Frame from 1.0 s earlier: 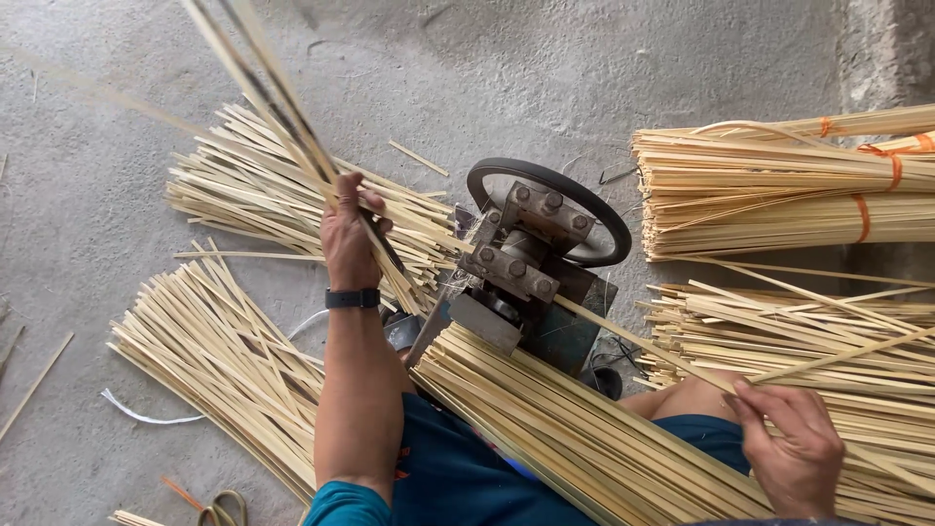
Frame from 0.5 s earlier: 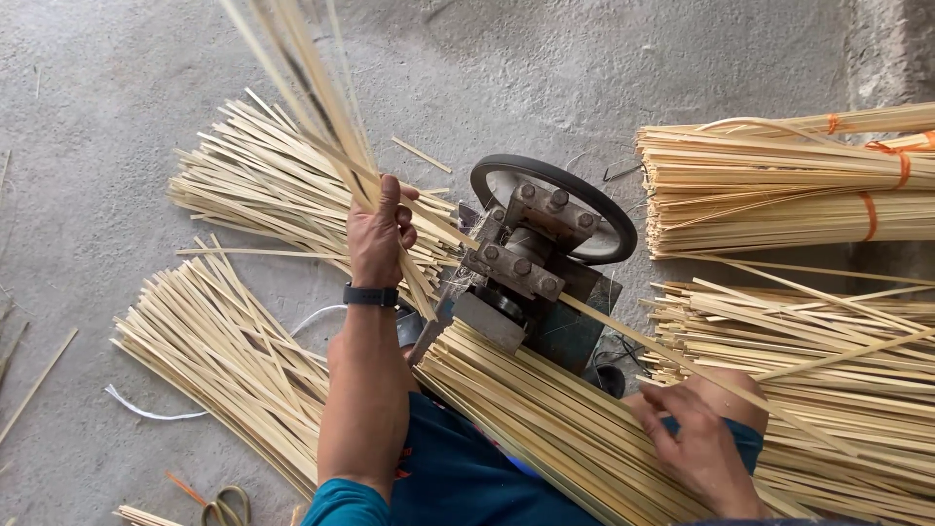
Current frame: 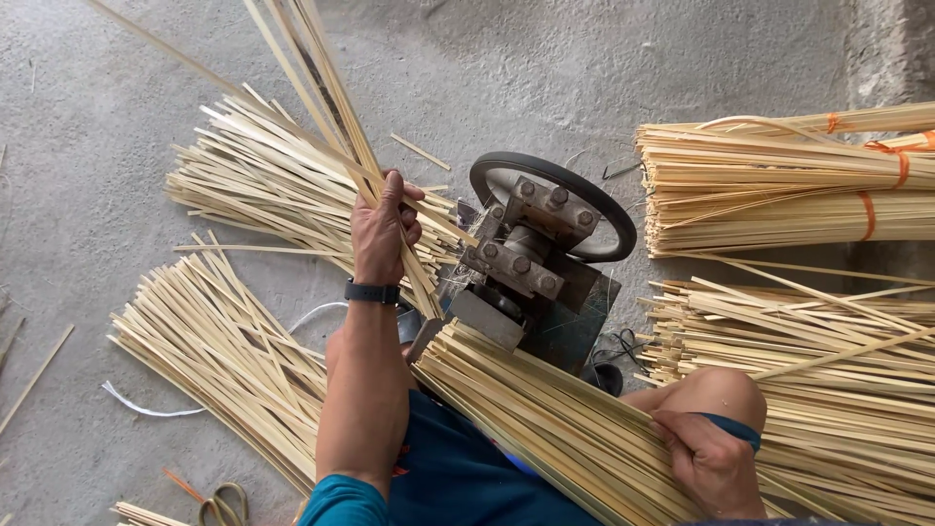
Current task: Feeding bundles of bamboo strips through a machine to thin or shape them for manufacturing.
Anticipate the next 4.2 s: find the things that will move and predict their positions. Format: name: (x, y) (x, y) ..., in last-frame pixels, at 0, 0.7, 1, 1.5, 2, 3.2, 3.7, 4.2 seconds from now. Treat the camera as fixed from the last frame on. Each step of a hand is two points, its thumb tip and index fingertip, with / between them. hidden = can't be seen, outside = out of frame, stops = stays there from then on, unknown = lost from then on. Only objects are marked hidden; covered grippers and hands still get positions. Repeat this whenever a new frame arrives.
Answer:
bunch of bamboo strips: (358, 153) (333, 154) (357, 159) (354, 159) (308, 154) (308, 150) (360, 156) (303, 151)
single bamboo strip: hidden (691, 366) (576, 307) (282, 129) hidden hidden hidden hidden
single bamboo strip: hidden hidden hidden (731, 389) (650, 347) hidden hidden hidden
single bamboo strip: hidden hidden hidden hidden hidden (689, 371) (413, 206) (189, 105)
left hand: (391, 175)/(397, 177) (376, 179)/(387, 185) (396, 180)/(402, 185) (387, 178)/(396, 182) (350, 177)/(362, 183) (354, 174)/(360, 186) (399, 182)/(404, 178) (344, 175)/(358, 174)
right hand: (664, 428)/(659, 413) (690, 377)/(692, 362) (635, 410)/(635, 396) (759, 415)/(756, 403) (661, 396)/(671, 380) (705, 394)/(709, 377) (640, 424)/(647, 423) (748, 437)/(740, 421)

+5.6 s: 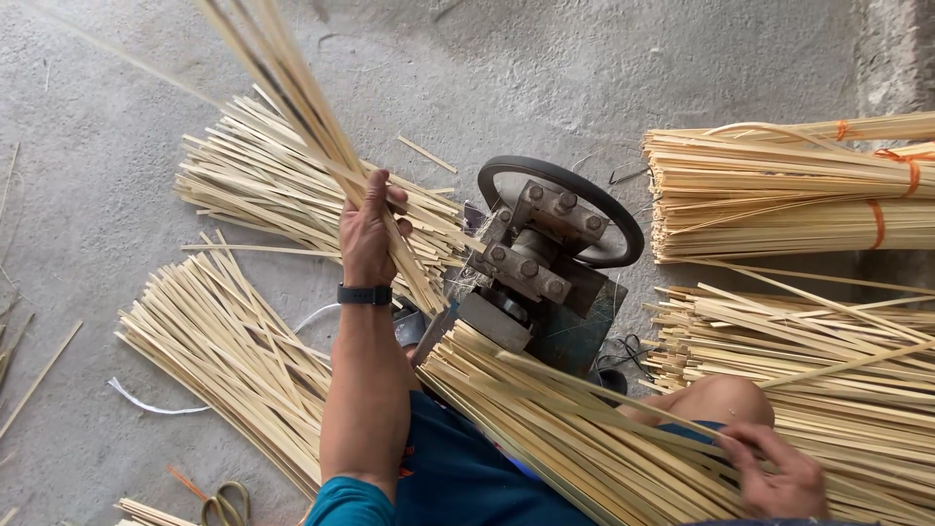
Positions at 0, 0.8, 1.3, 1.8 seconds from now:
bunch of bamboo strips: (336, 153) (395, 131) (381, 125) (311, 124)
single bamboo strip: (687, 424) (597, 299) (302, 110) hidden
left hand: (379, 178)/(390, 181) (443, 178)/(448, 181) (437, 171)/(444, 173) (376, 159)/(386, 172)
right hand: (726, 443)/(723, 434) (740, 359)/(760, 340) unknown

